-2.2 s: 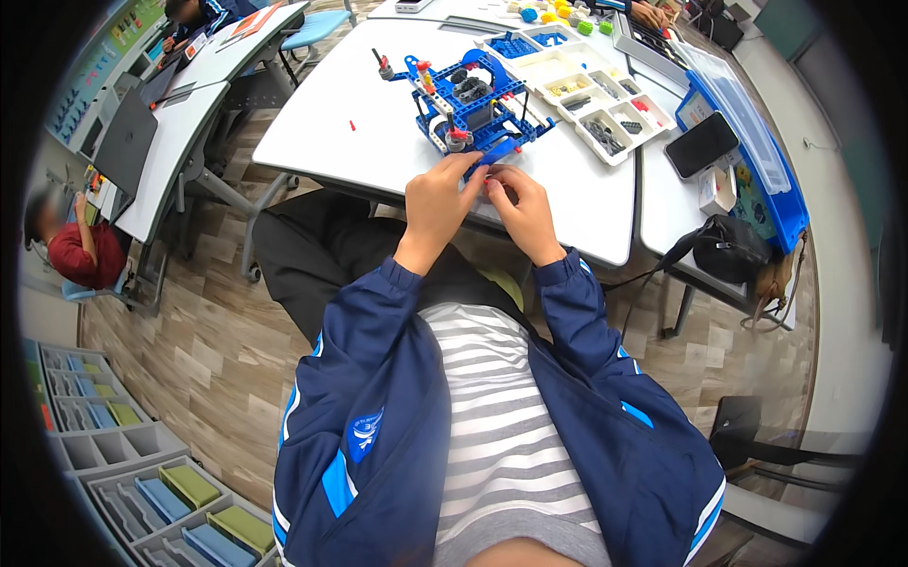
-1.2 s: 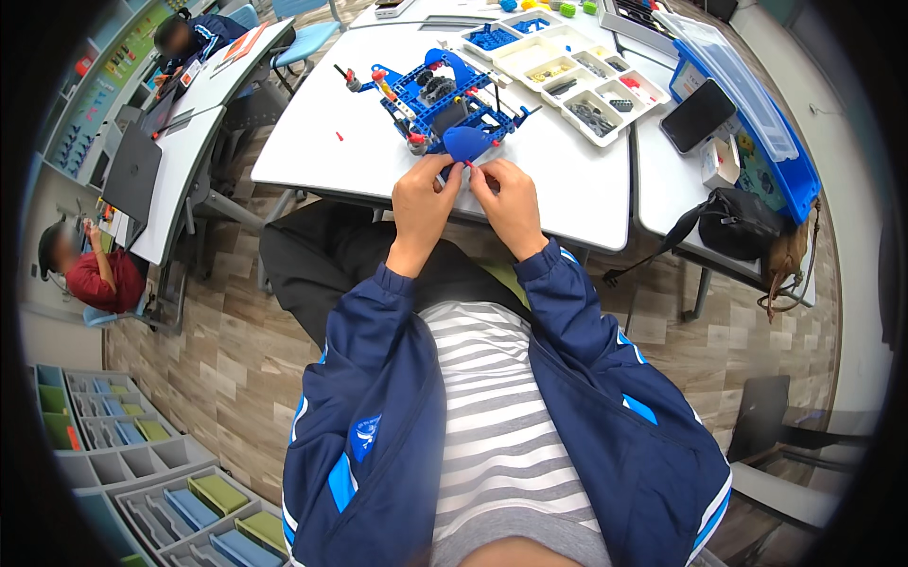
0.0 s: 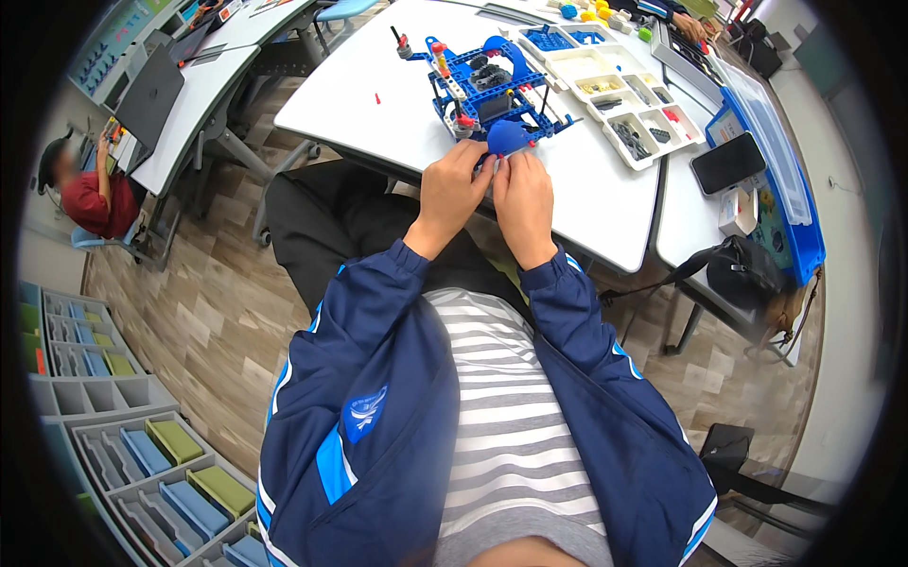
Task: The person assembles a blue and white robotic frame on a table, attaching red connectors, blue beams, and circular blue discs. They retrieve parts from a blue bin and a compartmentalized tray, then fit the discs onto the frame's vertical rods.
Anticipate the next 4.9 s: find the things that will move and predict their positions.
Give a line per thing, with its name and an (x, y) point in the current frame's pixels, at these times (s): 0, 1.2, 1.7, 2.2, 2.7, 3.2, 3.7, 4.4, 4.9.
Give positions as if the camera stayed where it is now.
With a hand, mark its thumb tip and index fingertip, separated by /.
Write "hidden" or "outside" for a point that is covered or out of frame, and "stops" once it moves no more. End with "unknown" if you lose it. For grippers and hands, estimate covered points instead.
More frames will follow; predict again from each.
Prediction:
blue and white robot frame: (490, 89) (465, 91) (442, 96) (418, 91) (427, 83) stops
small red connector pin: (501, 157) (478, 158) (431, 157) hidden hidden hidden hidden hidden hidden
small red connector pin: (377, 98) (377, 98) hidden hidden hidden hidden (435, 191) hidden hidden
left hand: (493, 159)/(485, 151) (477, 164)/(465, 154) (424, 163)/(419, 145) (383, 140)/(374, 113) (381, 109)/(376, 91) (358, 114)/(357, 108) (427, 176)/(433, 174) (413, 160)/(401, 155) (333, 84)/(331, 78)
right hand: (501, 162)/(504, 168) (530, 158)/(545, 137) (533, 160)/(536, 150) (474, 189)/(469, 184) (441, 201)/(433, 182) (521, 103)/(513, 102) (443, 194)/(444, 182) (668, 96)/(672, 99) (646, 96)/(647, 96)

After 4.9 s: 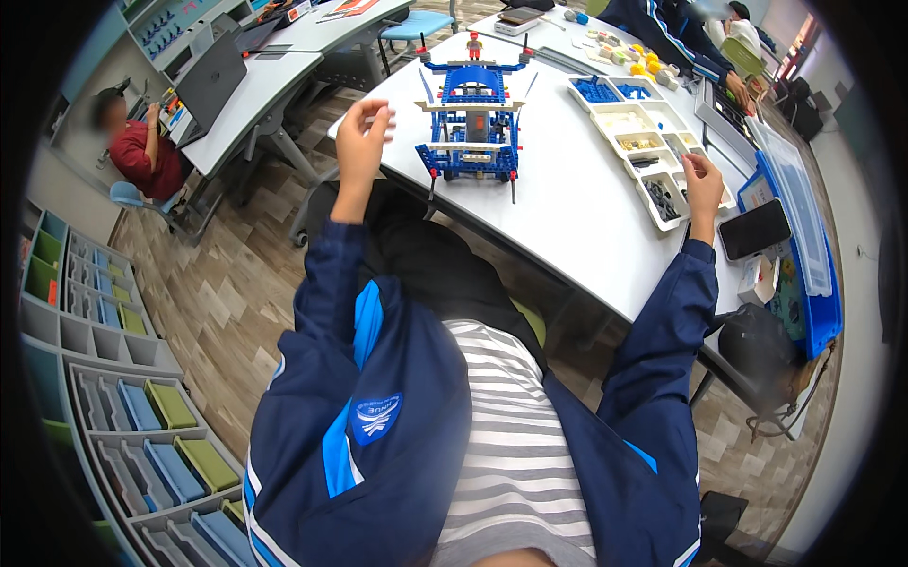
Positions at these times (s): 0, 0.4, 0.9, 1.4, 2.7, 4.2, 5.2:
blue and white robot frame: (472, 123) (472, 123) (472, 122) (472, 118) (472, 139) (479, 138) (481, 140)
left hand: (389, 108)/(387, 102) (428, 97)/(434, 78) (410, 107)/(411, 106) (403, 125)/(408, 138) (402, 134)/(398, 133) (412, 151)/(410, 151) (402, 124)/(406, 119)
right hand: (684, 156)/(685, 156) (654, 142)/(652, 132) (539, 99)/(533, 92) (527, 105)/(535, 115) (555, 129)/(570, 130) (543, 155)/(558, 156) (588, 135)/(575, 131)

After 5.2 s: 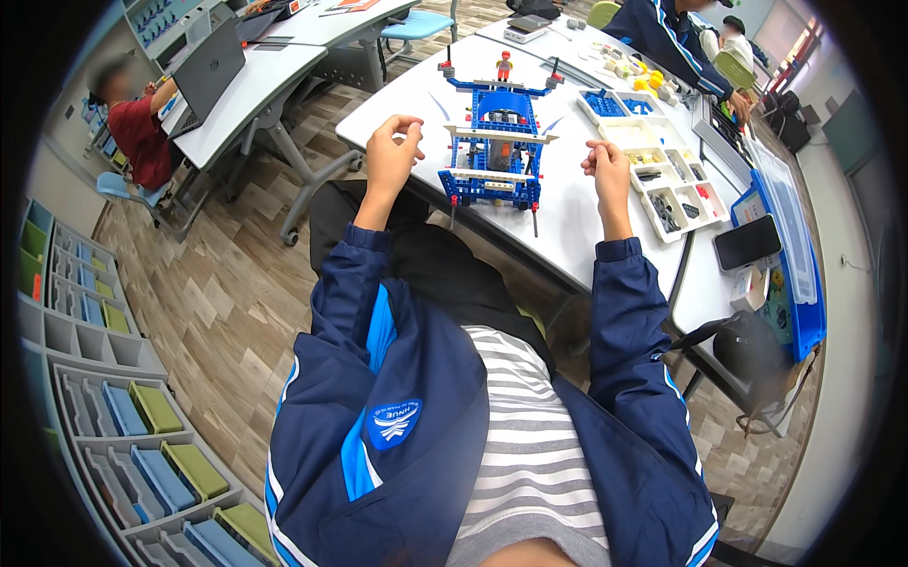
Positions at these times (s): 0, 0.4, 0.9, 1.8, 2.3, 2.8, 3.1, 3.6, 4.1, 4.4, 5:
left hand: (418, 125)/(421, 121) (429, 113)/(432, 78) (449, 131)/(444, 111) (451, 131)/(438, 129) (451, 134)/(439, 131) (448, 135)/(442, 136) (447, 134)/(438, 133) (448, 132)/(442, 119) (451, 136)/(437, 122) (438, 170)/(438, 163) (464, 198)/(453, 178)
right hand: (597, 147)/(585, 143) (595, 134)/(586, 119) (537, 150)/(541, 138) (535, 149)/(549, 145) (536, 149)/(545, 143) (538, 147)/(545, 141) (540, 148)/(544, 143) (538, 146)/(547, 131) (563, 137)/(559, 128) (606, 152)/(594, 136) (700, 216)/(702, 217)

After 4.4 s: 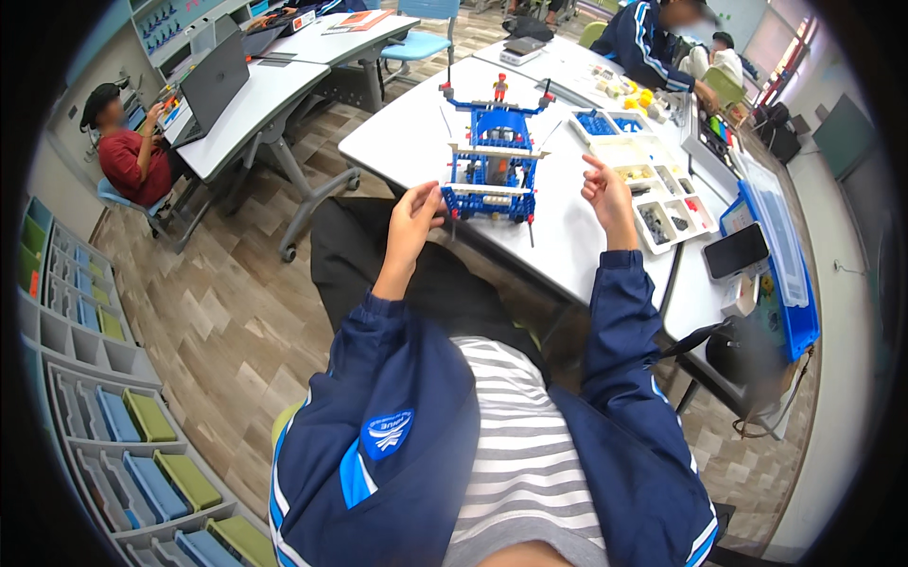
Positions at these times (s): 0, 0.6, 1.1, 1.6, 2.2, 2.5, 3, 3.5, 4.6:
blue and white robot frame: (495, 164) (496, 163) (488, 163) (496, 165) (495, 154) (499, 152) (479, 164) (457, 161) (470, 129)
clear plastic bin lid: (776, 224) (776, 224) (776, 224) (776, 224) (776, 224) (776, 224) (776, 224) (772, 238) (665, 153)
left hand: (437, 186)/(437, 181) (462, 213)/(451, 195) (450, 214)/(449, 209) (452, 215)/(452, 204) (453, 215)/(453, 198) (458, 208)/(458, 193) (443, 226)/(435, 213) (426, 221)/(413, 208) (433, 155)/(424, 151)
right hand: (597, 170)/(586, 154) (688, 228)/(691, 229) (704, 207)/(703, 204) (703, 196)/(710, 196) (693, 194)/(689, 193) (622, 196)/(619, 190) (706, 207)/(711, 197) (785, 302)/(791, 321) (665, 203)/(663, 203)

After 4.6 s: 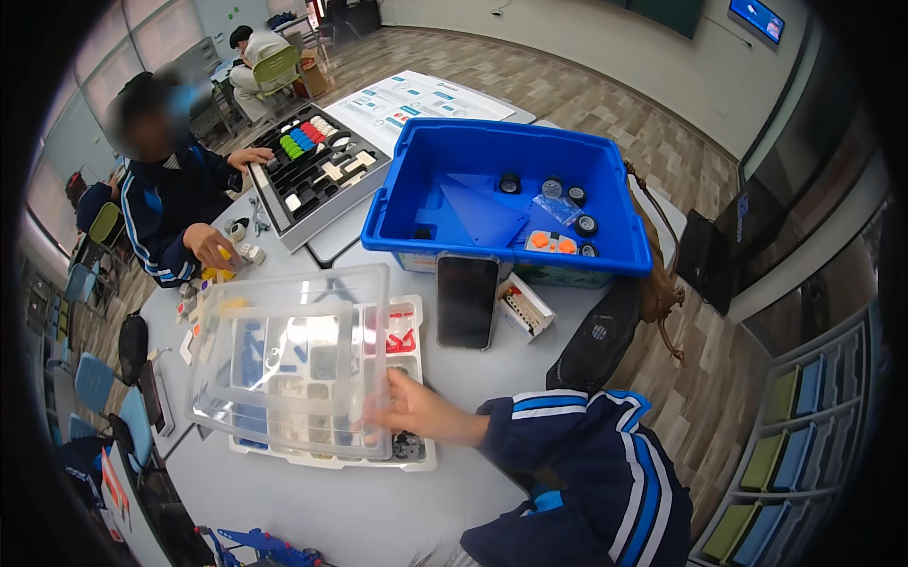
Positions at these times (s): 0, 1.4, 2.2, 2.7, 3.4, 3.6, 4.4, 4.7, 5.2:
blue and white robot frame: (263, 550) outside (270, 561) (262, 561) stops
clear plastic bin lid: (295, 361) (319, 355) stops
blue triangular sheet: (480, 214) hidden (182, 310) (198, 503) (235, 547) (234, 552) hidden hidden (520, 131)
left hand: outside outside (259, 560)/(248, 548) (241, 563)/(231, 551) outside outside outside outside outside
right hand: (367, 412)/(363, 388) (518, 172)/(516, 166) (205, 324)/(198, 295) (205, 501)/(208, 502) (239, 500)/(236, 496) (235, 500)/(235, 497) (172, 523)/(169, 518) outside (532, 145)/(543, 129)

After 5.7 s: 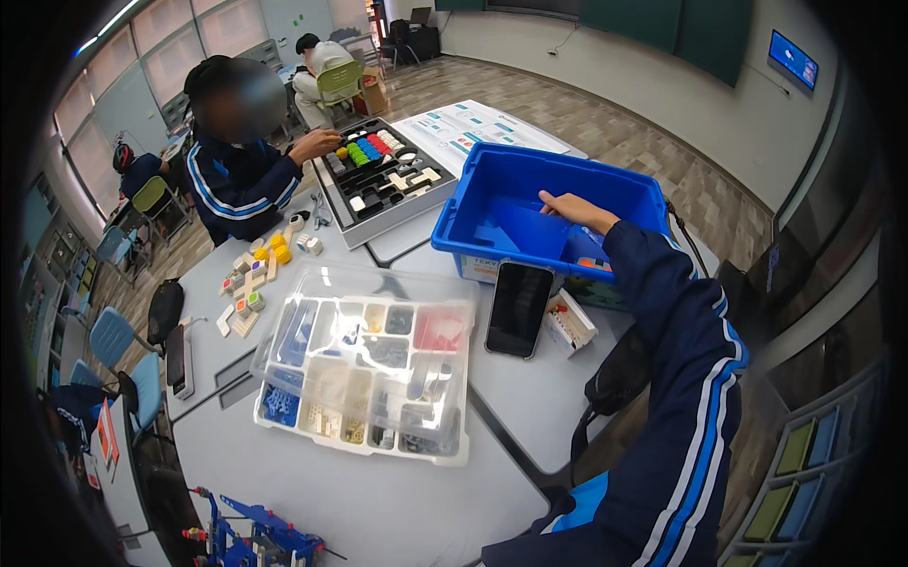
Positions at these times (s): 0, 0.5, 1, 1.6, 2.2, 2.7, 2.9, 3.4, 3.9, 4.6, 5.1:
blue triangular sheet: (531, 230) (526, 234) (526, 234) (561, 208) (546, 189) (556, 179) (552, 182) hidden hidden hidden hidden
round blue disc: hidden hidden hidden hidden hidden hidden hidden (555, 223) (554, 192) (350, 503) outside
right hand: (535, 210)/(538, 222) (562, 243)/(554, 222) (575, 264)/(564, 248) (561, 196)/(558, 180) (547, 178)/(546, 165) (563, 190)/(568, 169) (563, 188)/(575, 170) (531, 213)/(533, 207) (541, 170)/(545, 170) (314, 472)/(331, 469) outside

